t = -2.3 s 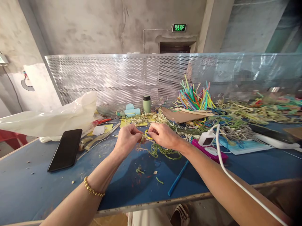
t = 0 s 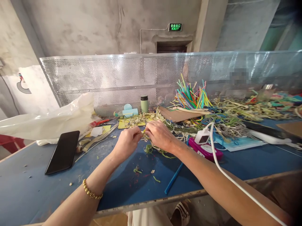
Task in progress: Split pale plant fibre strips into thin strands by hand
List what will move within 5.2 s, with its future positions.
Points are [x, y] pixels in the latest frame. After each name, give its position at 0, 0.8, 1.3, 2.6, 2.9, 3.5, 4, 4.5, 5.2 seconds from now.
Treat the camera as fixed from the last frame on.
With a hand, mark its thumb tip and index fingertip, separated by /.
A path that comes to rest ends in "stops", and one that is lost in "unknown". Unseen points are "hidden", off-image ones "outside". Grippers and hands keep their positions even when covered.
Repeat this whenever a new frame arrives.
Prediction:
pale plant fibre strips: [143, 134] [141, 143] [139, 148] [134, 150] [134, 152] [133, 147] [135, 147] [138, 136] [139, 137]
tangle of green fibre strands: [158, 150] [153, 151] [152, 152] [158, 150] [164, 146] [171, 139] stops
left hand: [140, 135]/[139, 139] [139, 135]/[138, 139] [140, 145]/[141, 142] [135, 140]/[135, 141] [134, 142]/[135, 143] [138, 138]/[137, 139] [141, 138]/[136, 133] [136, 135]/[137, 131] [135, 133]/[138, 135]
right hand: [147, 131]/[147, 133] [144, 137]/[145, 140] [143, 140]/[145, 144] [151, 137]/[150, 138] [161, 130]/[156, 131] [135, 139]/[136, 138] [139, 136]/[139, 138] [140, 134]/[139, 136] [140, 132]/[140, 135]

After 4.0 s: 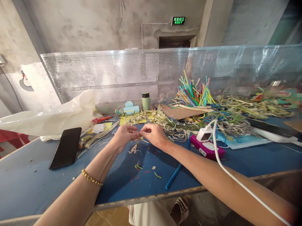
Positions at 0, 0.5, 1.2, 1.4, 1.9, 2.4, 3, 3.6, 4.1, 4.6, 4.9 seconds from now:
pale plant fibre strips: [136, 144] [139, 134] [140, 134] [140, 134] [139, 133] [142, 133] [139, 133] [139, 134] [144, 140] [147, 133] [142, 129]
tangle of green fibre strands: [173, 136] [173, 136] [173, 136] [173, 136] [162, 147] [162, 146] [162, 146] [162, 146] [161, 145] [160, 145] [155, 143]
left hand: [142, 135]/[137, 130] [138, 132]/[138, 128] [136, 130]/[139, 132] [138, 131]/[139, 135] [135, 128]/[139, 128] [139, 132]/[141, 133] [133, 132]/[136, 134] [134, 133]/[135, 136] [146, 137]/[152, 135] [147, 135]/[144, 137] [140, 129]/[137, 129]
right hand: [140, 133]/[141, 135] [141, 131]/[141, 134] [141, 130]/[141, 133] [141, 131]/[140, 132] [140, 130]/[141, 133] [141, 130]/[143, 132] [140, 129]/[143, 133] [143, 131]/[144, 134] [143, 128]/[145, 131] stops

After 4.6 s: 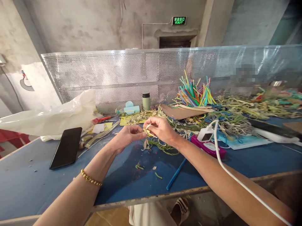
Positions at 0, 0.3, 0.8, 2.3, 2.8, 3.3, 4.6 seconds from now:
pale plant fibre strips: [147, 133] [142, 129] [144, 131] [140, 129] [145, 130] [144, 141] [136, 145]
tangle of green fibre strands: [160, 146] [155, 143] [154, 143] [189, 128] stops
left hand: [147, 135]/[145, 137] [140, 129]/[137, 129] [144, 136]/[145, 131] [138, 133]/[142, 130] [141, 131]/[147, 128] [149, 138]/[146, 141] [140, 139]/[136, 142]
right hand: [144, 126]/[145, 128] [144, 128]/[145, 130] [146, 123]/[147, 125] [164, 118]/[154, 115] [146, 132]/[149, 137] [148, 137]/[148, 138] [144, 141]/[144, 141]

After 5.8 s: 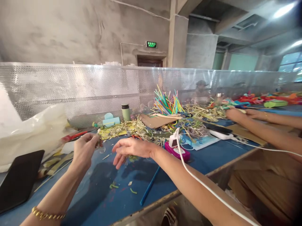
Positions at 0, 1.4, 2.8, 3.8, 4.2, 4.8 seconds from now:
pale plant fibre strips: [99, 142] [101, 137] [94, 132] [98, 134] stops
scissors with yellow and red handles: [134, 137] [125, 130] [117, 150] [118, 149] [118, 149] [118, 147]
left hand: [100, 136]/[100, 140] [105, 134]/[104, 137] [101, 129]/[101, 130] [103, 131]/[103, 133] [102, 130]/[103, 133] [101, 131]/[101, 136]
right hand: [116, 151]/[114, 152] [117, 130]/[123, 128] [109, 152]/[116, 145] [111, 149]/[117, 141] [111, 148]/[118, 140] [113, 146]/[118, 139]

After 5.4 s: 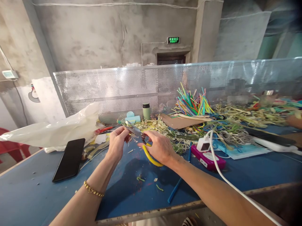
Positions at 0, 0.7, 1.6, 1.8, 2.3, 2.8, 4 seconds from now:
pale plant fibre strips: [129, 131] [131, 132] [133, 134] [120, 126] [121, 125] [133, 137] [136, 135]
tangle of green fibre strands: [178, 147] [178, 147] [178, 147] [178, 147] [179, 143] [173, 134] [174, 137]
scissors with yellow and red handles: [146, 144] [147, 143] [155, 130] [157, 138] [158, 144] [170, 123] [157, 142]
left hand: [131, 131]/[131, 134] [133, 133]/[133, 137] [133, 130]/[134, 133] [122, 125]/[125, 127] [123, 127]/[125, 128] [136, 134]/[136, 134] [137, 136]/[139, 138]
right hand: [140, 142]/[143, 135] [141, 141]/[143, 133] [151, 129]/[152, 125] [149, 140]/[149, 138] [155, 141]/[155, 139] [161, 121]/[163, 121] [146, 146]/[145, 139]

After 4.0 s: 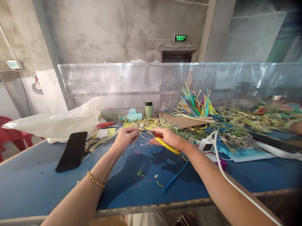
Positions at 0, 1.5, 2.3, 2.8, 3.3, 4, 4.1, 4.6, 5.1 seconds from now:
pale plant fibre strips: [139, 131] [140, 134] [120, 123] [129, 129] [135, 134] [144, 140] [145, 141] [139, 139] [135, 136]
scissors with yellow and red handles: [159, 139] [158, 140] [141, 153] [148, 156] [163, 144] [162, 149] [163, 149] [161, 149] [166, 139]
left hand: [140, 132]/[141, 135] [139, 134]/[142, 133] [123, 121]/[125, 119] [129, 125]/[132, 124] [137, 128]/[138, 127] [145, 133]/[142, 136] [146, 134]/[143, 137] [140, 132]/[137, 134] [138, 129]/[136, 129]
right hand: [149, 143]/[147, 136] [148, 142]/[147, 141] [140, 150]/[141, 149] [145, 153]/[145, 156] [160, 140]/[161, 141] [157, 141]/[157, 138] [158, 129]/[155, 128] [160, 149]/[162, 148] [161, 139]/[158, 135]

